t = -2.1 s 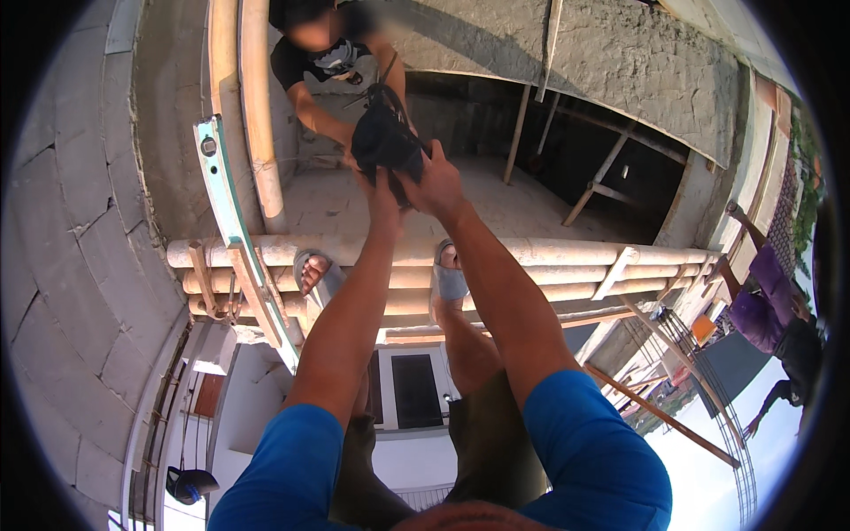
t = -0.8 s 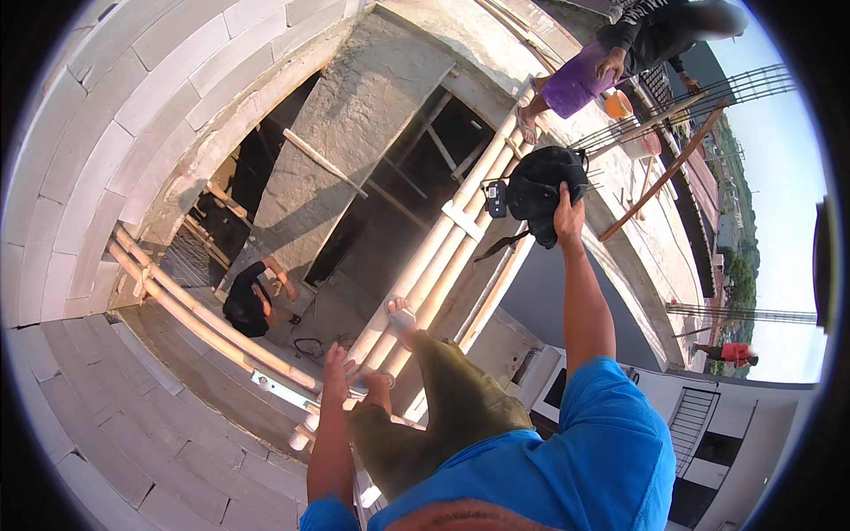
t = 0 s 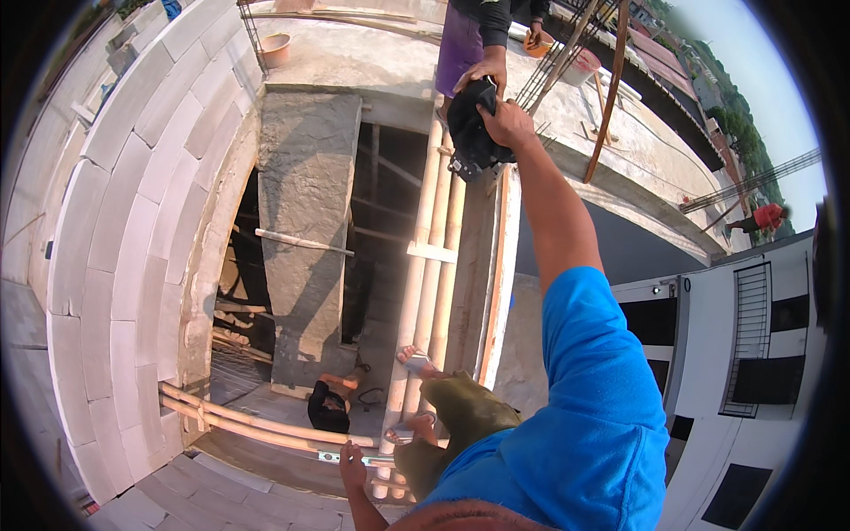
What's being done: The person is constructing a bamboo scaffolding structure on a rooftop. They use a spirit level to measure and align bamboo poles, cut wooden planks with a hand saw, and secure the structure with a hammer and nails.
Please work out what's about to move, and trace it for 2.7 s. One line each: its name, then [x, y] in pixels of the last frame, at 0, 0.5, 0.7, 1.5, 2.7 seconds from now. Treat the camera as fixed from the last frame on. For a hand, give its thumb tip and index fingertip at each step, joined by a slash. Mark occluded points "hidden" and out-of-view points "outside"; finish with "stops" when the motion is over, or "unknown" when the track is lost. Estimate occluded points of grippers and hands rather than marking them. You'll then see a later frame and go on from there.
black bag with straps: [477, 126] [496, 116] [500, 109] [529, 39] hidden
left hand: [355, 450]/[351, 444] [352, 475]/[350, 476] [356, 470]/[355, 469] [363, 467]/[359, 466] [484, 466]/[484, 462]
right hand: [481, 107]/[495, 101] [491, 96]/[505, 82] [502, 86]/[521, 76] [531, 63]/[551, 61] [320, 318]/[321, 311]

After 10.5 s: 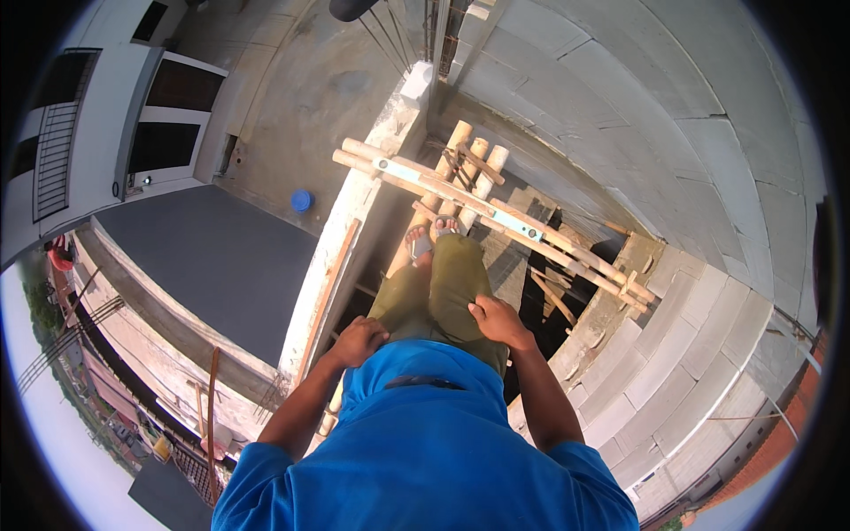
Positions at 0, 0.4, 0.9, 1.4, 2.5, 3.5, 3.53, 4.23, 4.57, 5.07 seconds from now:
short wooden plank: [340, 259] [340, 259] [340, 259] [340, 259] [357, 201] [344, 226] [346, 226] [364, 230] [354, 239] [353, 240]
left hand: [384, 338]/[384, 337] [391, 322]/[389, 326] [393, 245]/[392, 248] [425, 198]/[427, 178] [355, 214]/[343, 212] [346, 231]/[335, 231] [347, 234]/[337, 234] [351, 243]/[349, 237] [342, 251]/[340, 246] [344, 254]/[337, 248]
right hand: [470, 307]/[484, 310] [473, 233]/[479, 234] [449, 199]/[451, 188] [444, 200]/[443, 188] [407, 137]/[405, 134] [393, 115]/[391, 112] [391, 114]/[388, 111] [391, 142]/[385, 144] [389, 151]/[380, 154] [386, 162]/[380, 165]

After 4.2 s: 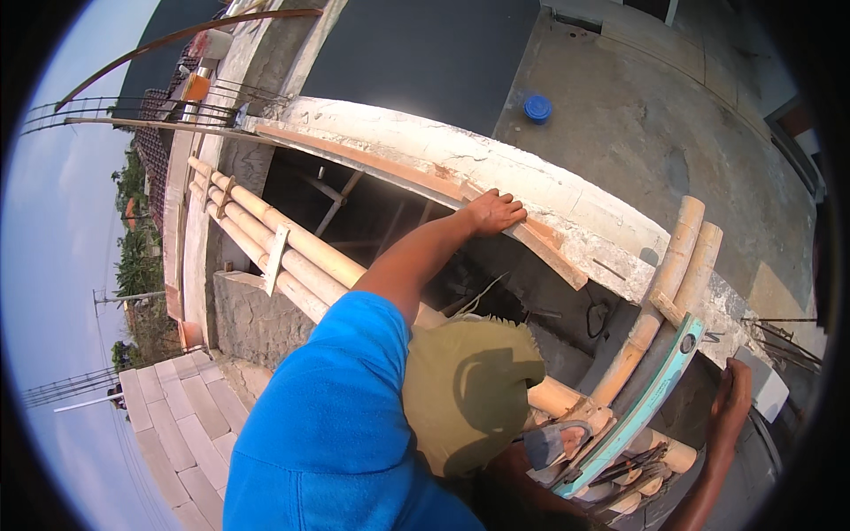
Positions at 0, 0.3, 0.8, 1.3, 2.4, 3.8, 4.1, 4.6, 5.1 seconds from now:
short wooden plank: [529, 234] [511, 215] [509, 213] [531, 240] [526, 254] [577, 262] [592, 269] [605, 277] [605, 277]
long metal nail: [610, 269] [610, 269] [610, 269] [610, 269] [597, 296] [697, 316] stops
small dark nail: [713, 335] [713, 335] [713, 335] [713, 335] [713, 335] hidden [722, 342] [646, 362] [613, 283]
left hand: [508, 221]/[519, 216] [488, 201]/[500, 196] [482, 206]/[496, 191] [509, 247]/[519, 226] [508, 262]/[516, 241] [554, 263]/[572, 240] [575, 270]/[597, 248] [639, 366]/[658, 366] [617, 276]/[618, 277]
right hand: [732, 379]/[732, 365] [722, 379]/[722, 361] [705, 379]/[706, 363] [698, 370]/[700, 355] [620, 286]/[621, 280] [705, 322]/[711, 319] [734, 343]/[728, 329] [666, 367]/[661, 350] [668, 470]/[674, 466]

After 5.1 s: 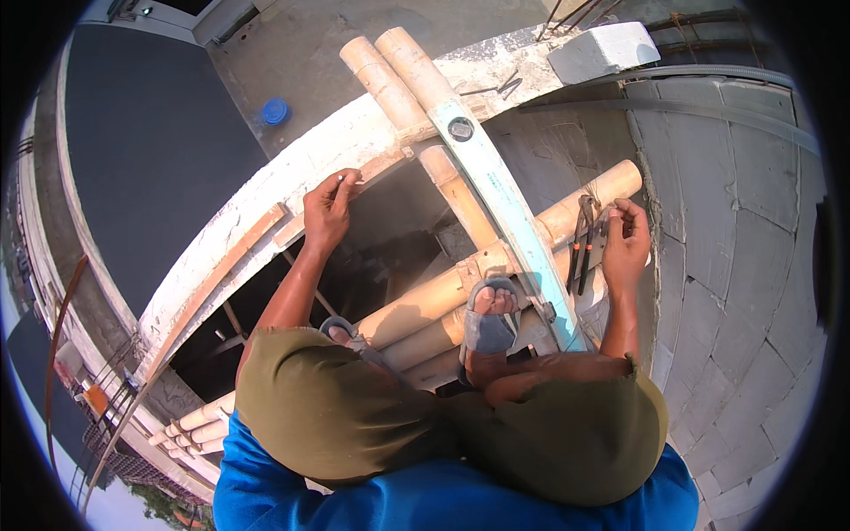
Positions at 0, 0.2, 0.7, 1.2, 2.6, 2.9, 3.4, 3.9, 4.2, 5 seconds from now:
short wooden plank: [351, 189] [351, 189] [350, 189] [352, 186] [341, 183] [351, 176] [334, 162] [151, 122] hidden hidden
claw hammer with wooden handle: [607, 228] [607, 228] [615, 243] [622, 237] [623, 242] [638, 240] [651, 218] [774, 350] hidden hidden
left hand: [352, 176]/[359, 172] [353, 174]/[354, 169] [348, 177]/[350, 170] [346, 178]/[350, 176] [335, 200]/[330, 185] [342, 197]/[336, 185] [312, 202]/[315, 212] [115, 234]/[133, 226] unknown
right hand: [614, 212]/[616, 202] [623, 243]/[635, 236] [617, 240]/[619, 242] [623, 232]/[624, 232] [597, 232]/[610, 247] [616, 234]/[619, 245] [635, 218]/[639, 222] [741, 373]/[754, 320] unknown

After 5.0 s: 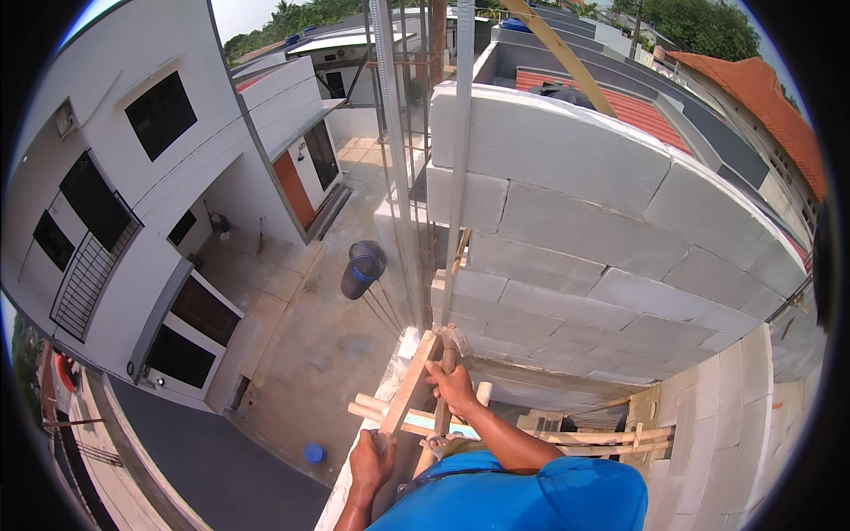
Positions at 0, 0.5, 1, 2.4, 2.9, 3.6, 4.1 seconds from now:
short wooden plank: [408, 385] [376, 234] [397, 115] [436, 90] [435, 88] [430, 91] [418, 94]
claw hammer with wooden handle: [445, 381] [504, 376] [508, 390] [508, 69] [493, 63] stops
left hand: [395, 442]/[376, 436] [355, 304]/[327, 305] [374, 150]/[348, 145] [414, 104]/[393, 90] [412, 102]/[392, 88] [397, 112]/[374, 99] [390, 116]/[357, 105]
right hand: [429, 364]/[433, 371] [491, 362]/[495, 366] [499, 378]/[502, 382] [499, 64]/[497, 49] [487, 60]/[483, 49] stops

